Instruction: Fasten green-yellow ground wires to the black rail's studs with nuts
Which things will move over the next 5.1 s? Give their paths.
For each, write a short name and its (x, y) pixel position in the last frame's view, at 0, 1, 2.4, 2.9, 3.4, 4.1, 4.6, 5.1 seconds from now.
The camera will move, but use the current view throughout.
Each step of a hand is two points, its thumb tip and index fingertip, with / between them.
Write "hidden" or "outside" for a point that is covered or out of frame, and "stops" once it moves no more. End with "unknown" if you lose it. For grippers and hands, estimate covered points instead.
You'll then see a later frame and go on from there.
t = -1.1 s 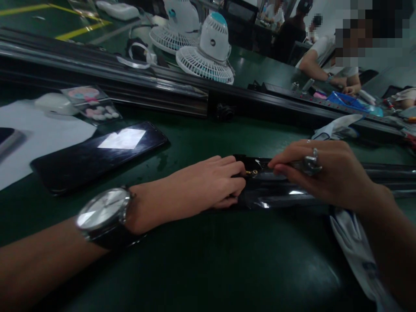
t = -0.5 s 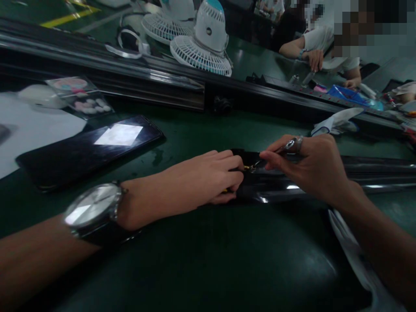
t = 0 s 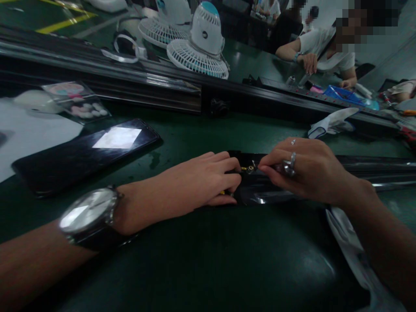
silver open-end wrench: (276, 166) (286, 157) hidden hidden outside (277, 153) (272, 150) (264, 158)
right hand: (264, 171)/(261, 171) (274, 164)/(269, 164) unknown

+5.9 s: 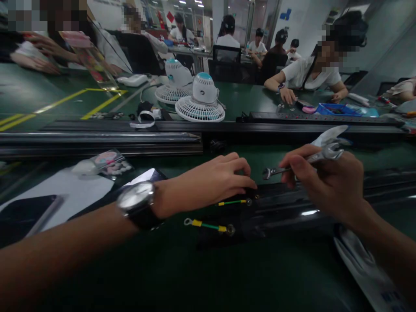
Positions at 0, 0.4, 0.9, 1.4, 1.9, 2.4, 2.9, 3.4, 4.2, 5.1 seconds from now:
silver open-end wrench: (304, 161) (317, 174) (312, 177) (297, 187) (291, 188) (286, 192) stops
left hand: (243, 192)/(256, 192) (257, 194)/(259, 196) (248, 200)/(252, 202) (250, 204)/(259, 201) (249, 203)/(256, 202) (246, 201)/(252, 203) (242, 201)/(255, 204) (245, 200)/(257, 199) (247, 195)/(252, 201) (247, 201)/(257, 202)
right hand: (287, 160)/(282, 170) (291, 176)/(287, 179) (288, 180)/(287, 185) (277, 185)/(277, 196) (273, 185)/(273, 198) (270, 187)/(265, 196) (269, 186)/(266, 197) (270, 186)/(268, 198) (266, 194)/(267, 199) (268, 191)/(268, 197)

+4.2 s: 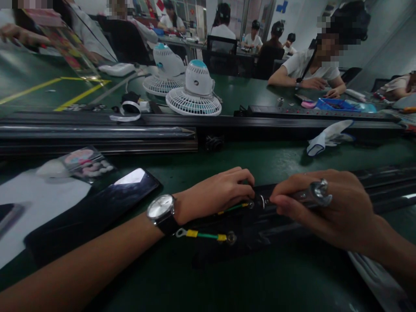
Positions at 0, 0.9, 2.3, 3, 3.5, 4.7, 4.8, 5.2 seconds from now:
silver open-end wrench: (297, 196) (298, 193) (270, 227) (257, 255) (260, 268) (266, 255) (264, 255) (259, 264)
left hand: (249, 198)/(254, 204) (249, 204)/(260, 205) (254, 208)/(259, 208) (257, 212)/(260, 209) (257, 211)/(260, 208) (257, 210)/(265, 203) (257, 212)/(262, 204) (258, 211)/(256, 207)
right hand: (276, 199)/(277, 205) (278, 196)/(278, 202) (253, 243)/(253, 244) (236, 260)/(241, 256) (245, 261)/(238, 268) (250, 256)/(247, 256) (244, 259)/(245, 254) (241, 258)/(240, 259)

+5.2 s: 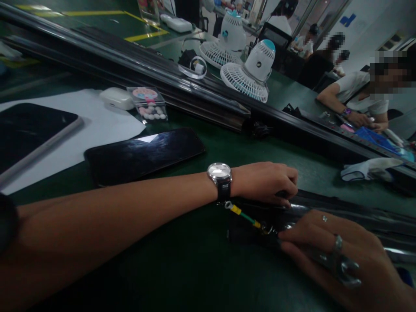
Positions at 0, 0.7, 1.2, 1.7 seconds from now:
silver open-end wrench: (313, 253) (315, 250) (321, 250) (321, 255)
left hand: (287, 207)/(285, 202) (287, 207)/(287, 201) (289, 206)/(297, 204) (286, 202)/(299, 207)
right hand: (291, 241)/(284, 241) (290, 243)/(287, 242) (299, 243)/(292, 241) (300, 242)/(292, 246)

